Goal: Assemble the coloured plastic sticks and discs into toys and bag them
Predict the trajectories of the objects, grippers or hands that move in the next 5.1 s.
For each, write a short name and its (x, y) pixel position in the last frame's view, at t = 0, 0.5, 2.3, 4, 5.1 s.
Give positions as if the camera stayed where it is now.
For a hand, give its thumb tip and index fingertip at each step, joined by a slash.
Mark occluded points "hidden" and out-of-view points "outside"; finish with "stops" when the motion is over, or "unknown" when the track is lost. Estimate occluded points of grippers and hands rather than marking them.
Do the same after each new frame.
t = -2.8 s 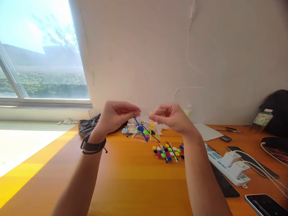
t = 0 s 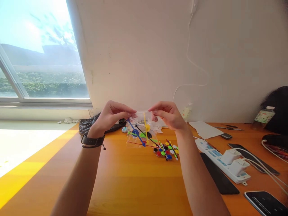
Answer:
yellow plastic disc: (154, 145) (154, 145) (154, 145) (148, 145) (148, 145)
left hand: (135, 113)/(136, 113) (142, 117)/(143, 115) (138, 125)/(135, 127) (150, 148)/(151, 147) (150, 149)/(151, 148)
right hand: (152, 112)/(150, 112) (141, 117)/(143, 120) (162, 124)/(160, 124) (157, 146)/(157, 144) (160, 148)/(159, 144)

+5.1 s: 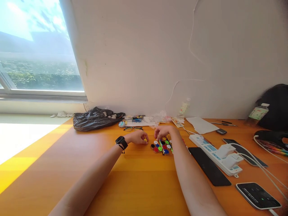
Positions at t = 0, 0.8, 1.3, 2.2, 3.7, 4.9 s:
yellow plastic disc: (145, 140) (145, 140) (146, 140) hidden (144, 112) (143, 112)
yellow plastic stick: hidden hidden hidden (157, 133) (148, 112) (146, 111)
left hand: (147, 144)/(148, 143) (147, 143)/(148, 143) (147, 144)/(148, 142) (146, 133)/(148, 132) (149, 117)/(150, 113) (148, 116)/(149, 112)
right hand: (157, 142)/(156, 139) (155, 143)/(158, 140) (155, 142)/(158, 139) (155, 126)/(157, 126) (148, 109)/(150, 108) (148, 107)/(148, 108)

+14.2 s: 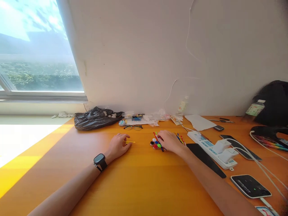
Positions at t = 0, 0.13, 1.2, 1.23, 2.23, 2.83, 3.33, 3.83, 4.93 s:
white plastic disc: (154, 140) (154, 140) (154, 140) (154, 140) hidden (142, 151) (142, 152) (143, 153) hidden
white plastic stick: hidden hidden (159, 130) (158, 130) (154, 131) (149, 144) (148, 145) (143, 155) (145, 155)
left hand: (130, 143)/(130, 139) (129, 142)/(128, 139) (136, 147)/(135, 147) (137, 149)/(136, 151) (146, 157)/(145, 156) (146, 149)/(145, 151) (147, 156)/(147, 153) (148, 162)/(149, 154) (144, 157)/(148, 156)
right hand: (160, 138)/(160, 141) (159, 137)/(159, 140) (160, 133)/(161, 135) (160, 134)/(160, 135) (152, 137)/(152, 139) (153, 150)/(149, 147) (153, 149)/(149, 149) (148, 157)/(146, 155) (150, 156)/(149, 158)

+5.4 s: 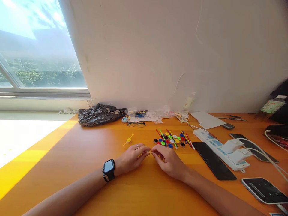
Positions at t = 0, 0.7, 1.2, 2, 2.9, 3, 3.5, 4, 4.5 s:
white plastic disc: hidden (147, 154) (146, 149) (145, 147) (145, 144) (143, 143) (143, 143) (130, 127) (125, 129)
white plastic stick: (147, 154) (145, 156) (147, 150) (146, 149) (145, 146) (144, 144) (144, 143) (130, 126) (125, 130)
left hand: (147, 153)/(152, 152) (147, 149)/(149, 155) (149, 148)/(148, 151) (148, 146)/(146, 149) (147, 144)/(146, 145) (147, 143)/(146, 145) (146, 142)/(145, 144) (129, 127)/(129, 125) (128, 127)/(127, 129)
right hand: (154, 153)/(153, 156) (153, 153)/(153, 156) (156, 146)/(152, 142) (156, 148)/(162, 169) (157, 143)/(158, 155) (161, 140)/(171, 161) (161, 139)/(165, 157) (160, 139)/(163, 157) (159, 142)/(160, 161)

